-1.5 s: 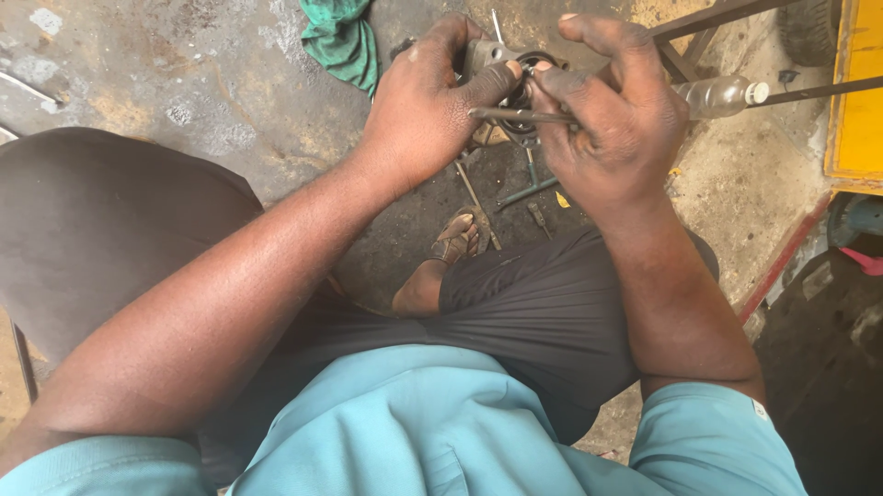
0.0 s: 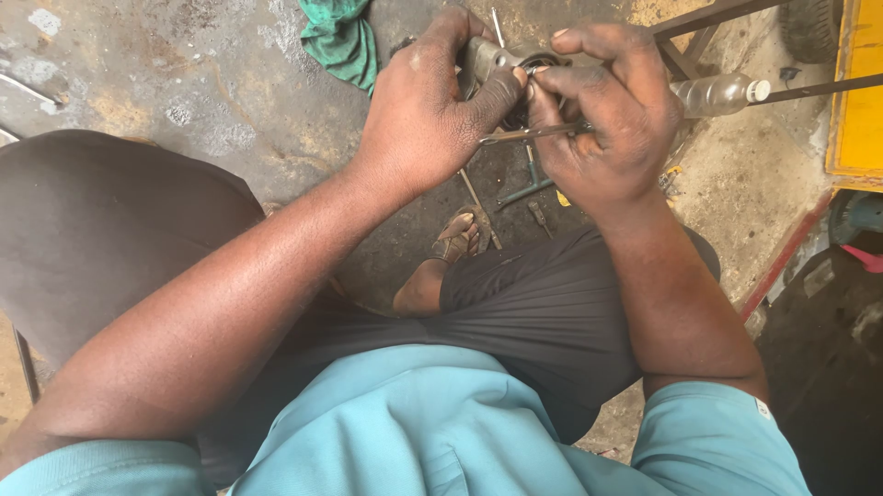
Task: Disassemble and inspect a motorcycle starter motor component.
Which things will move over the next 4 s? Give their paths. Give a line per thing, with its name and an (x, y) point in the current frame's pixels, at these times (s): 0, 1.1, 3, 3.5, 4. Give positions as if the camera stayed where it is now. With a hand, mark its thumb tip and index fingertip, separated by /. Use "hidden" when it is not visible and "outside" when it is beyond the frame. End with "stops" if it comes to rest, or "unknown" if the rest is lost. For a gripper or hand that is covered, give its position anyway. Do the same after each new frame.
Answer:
metal starter motor housing: (508, 80) (503, 93) (501, 96) (497, 83) (492, 95)
green-handled screwdriver: (568, 130) (578, 117) (693, 94) hidden hidden
left hand: (513, 74)/(484, 49) (515, 94)/(486, 57) (503, 75)/(473, 59) (496, 59)/(463, 50) (495, 63)/(458, 63)
right hand: (529, 77)/(545, 73) (539, 97)/(555, 87) outside/(737, 10) unknown

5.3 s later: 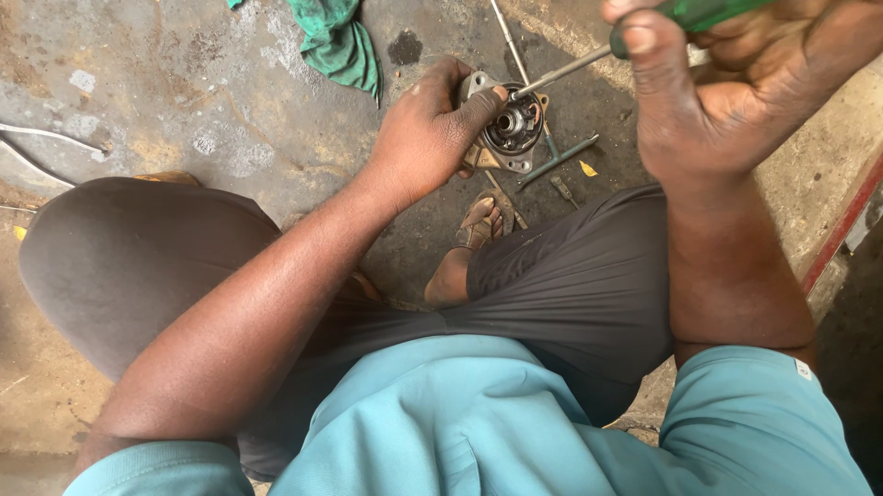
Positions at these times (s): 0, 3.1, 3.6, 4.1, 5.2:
metal starter motor housing: (505, 124) (486, 130) stops
green-handled screwdriver: (632, 39) hidden hidden (595, 65) (609, 58)
left hand: (499, 93)/(473, 97) (479, 104)/(449, 99) stops

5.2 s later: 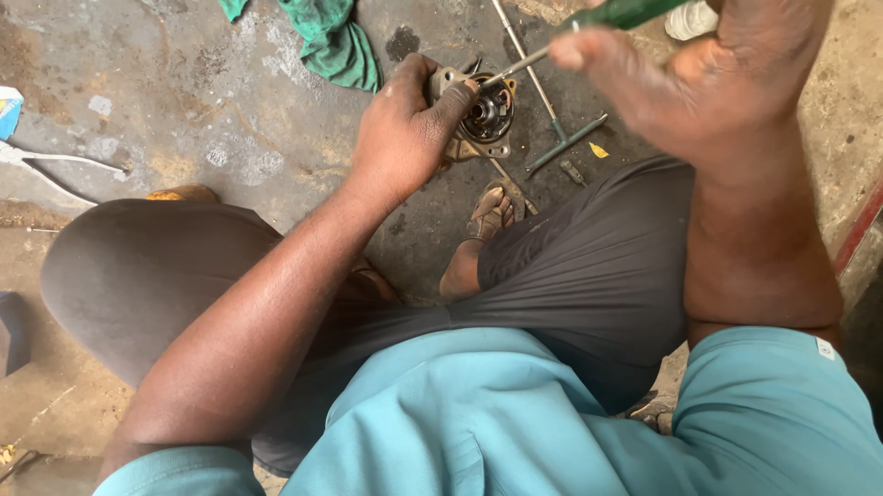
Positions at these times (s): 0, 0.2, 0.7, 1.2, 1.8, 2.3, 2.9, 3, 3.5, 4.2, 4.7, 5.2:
metal starter motor housing: (480, 113) (478, 111) (478, 115) (466, 91) (459, 89) (473, 122) (513, 158) (518, 158) (506, 130) (432, 7) outside outside
green-handled screwdriver: (586, 23) (566, 40) (562, 48) (564, 30) (555, 68) (501, 102) (584, 149) (575, 148) (601, 91) (581, 50) (565, 78) (552, 65)
left hand: (465, 85)/(442, 88) (465, 84)/(438, 84) (467, 91)/(439, 91) (477, 100)/(427, 66) (467, 94)/(428, 56) (467, 120)/(447, 89) (508, 158)/(498, 117) (512, 160)/(500, 119) (496, 127)/(482, 96) outside/(406, 5) outside outside
right hand: (593, 43)/outside (602, 54)/outside (586, 45)/(607, 17) (617, 39)/outside (606, 67)/(632, 15) (541, 122)/(554, 92) (802, 186)/(693, 208) (816, 180)/(695, 197) outside/(741, 28) (502, 72)/(496, 68) (490, 89)/(485, 87) outside

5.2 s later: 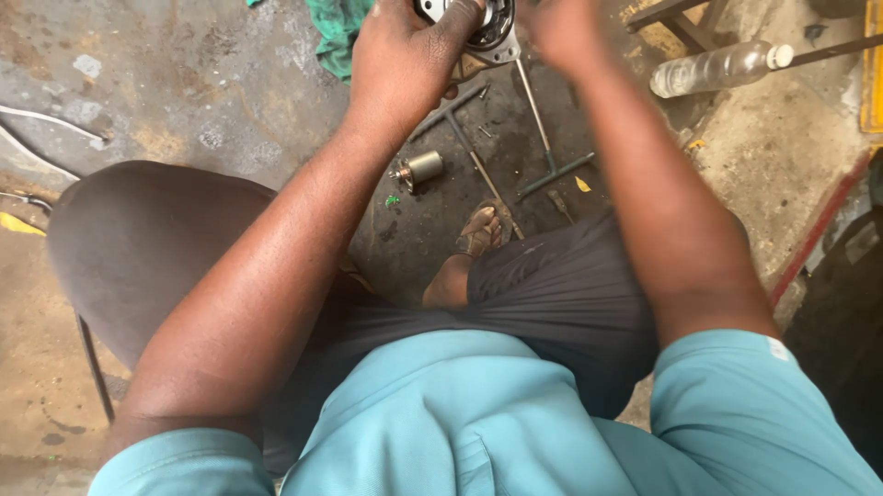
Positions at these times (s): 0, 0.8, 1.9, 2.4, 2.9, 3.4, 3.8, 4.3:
metal starter motor housing: (480, 25) (474, 29) (477, 34) (476, 36) (469, 40) stops
green-handled screwdriver: (554, 107) (556, 74) (573, 84) (571, 85) (570, 89) (564, 96) (567, 95) (571, 86)
left hand: outside/(455, 12) (473, 22)/(443, 1) (483, 52)/(444, 19) (480, 56)/(448, 21) (482, 54)/(449, 16) (484, 58)/(443, 19) (487, 57)/(444, 8) (493, 81)/(445, 7)
right hand: (518, 12)/(530, 18) (508, 70)/(506, 53) (518, 79)/(526, 69) (517, 72)/(519, 66) stops

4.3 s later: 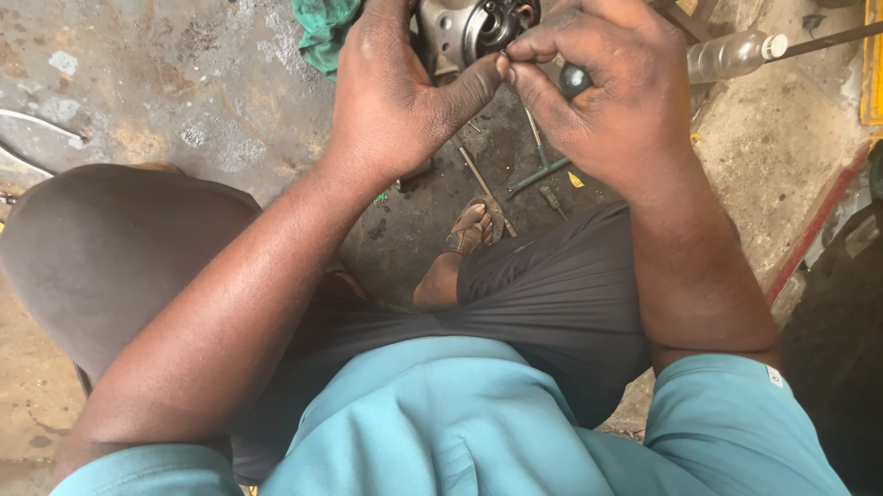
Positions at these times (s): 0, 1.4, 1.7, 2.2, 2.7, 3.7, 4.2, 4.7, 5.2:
metal starter motor housing: (477, 33) (486, 50) (485, 52) (476, 43) (471, 38) (470, 38) (469, 41) (467, 41) (451, 24)
green-handled screwdriver: (574, 79) (672, 105) (659, 106) (645, 84) (630, 75) (652, 80) (672, 100) (618, 96) (619, 80)
small screw: (504, 55) (519, 90) (522, 95) (523, 77) (526, 73) (539, 71) (542, 80) (541, 74) (530, 51)
left hand: (495, 73)/outside (495, 74)/(470, 8) (499, 77)/(472, 12) (481, 64)/(456, 2) (481, 65)/(448, 17) (475, 60)/(442, 14) (472, 66)/(441, 12) (475, 71)/(442, 14) (465, 56)/(424, 12)
right hand: (517, 62)/(525, 58) (714, 103)/(818, 83) (657, 104)/(792, 65) (635, 103)/(734, 18) (630, 103)/(711, 21) (606, 105)/(709, 26) (634, 101)/(720, 40) (616, 112)/(702, 42) (588, 127)/(651, 78)

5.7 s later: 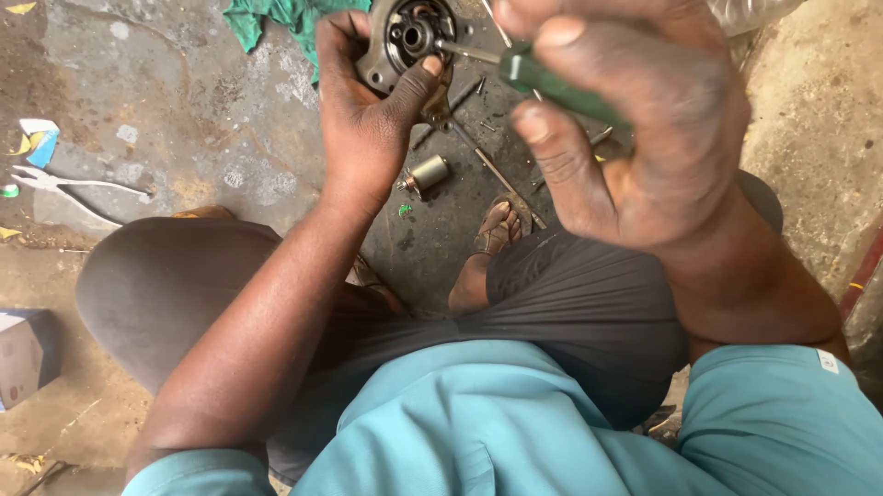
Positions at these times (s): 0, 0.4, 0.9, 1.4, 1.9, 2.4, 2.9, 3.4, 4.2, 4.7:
metal starter motor housing: (411, 41) (350, 27) (328, 21) (323, 18) (321, 24) (324, 23) (327, 22) (338, 23) (326, 21) (327, 25)
green-handled screwdriver: (524, 68) (519, 64) (504, 86) (498, 86) (487, 84) (491, 85) (488, 89) (501, 88) (479, 74) (494, 89)
left hand: (433, 64)/(377, 32) (388, 25)/outside (371, 21)/outside (365, 21)/outside (362, 18)/outside (368, 17)/outside (365, 12)/outside (375, 26)/outside (364, 16)/outside (370, 18)/outside
right hand: (524, 101)/(567, 33) (534, 98)/(533, 52) (517, 92)/(497, 60) (491, 97)/(493, 80) (492, 79)/(486, 97) (479, 93)/(478, 91) (491, 79)/(473, 94) (494, 92)/(493, 90) (488, 86)/(489, 94) (482, 110)/(491, 90)

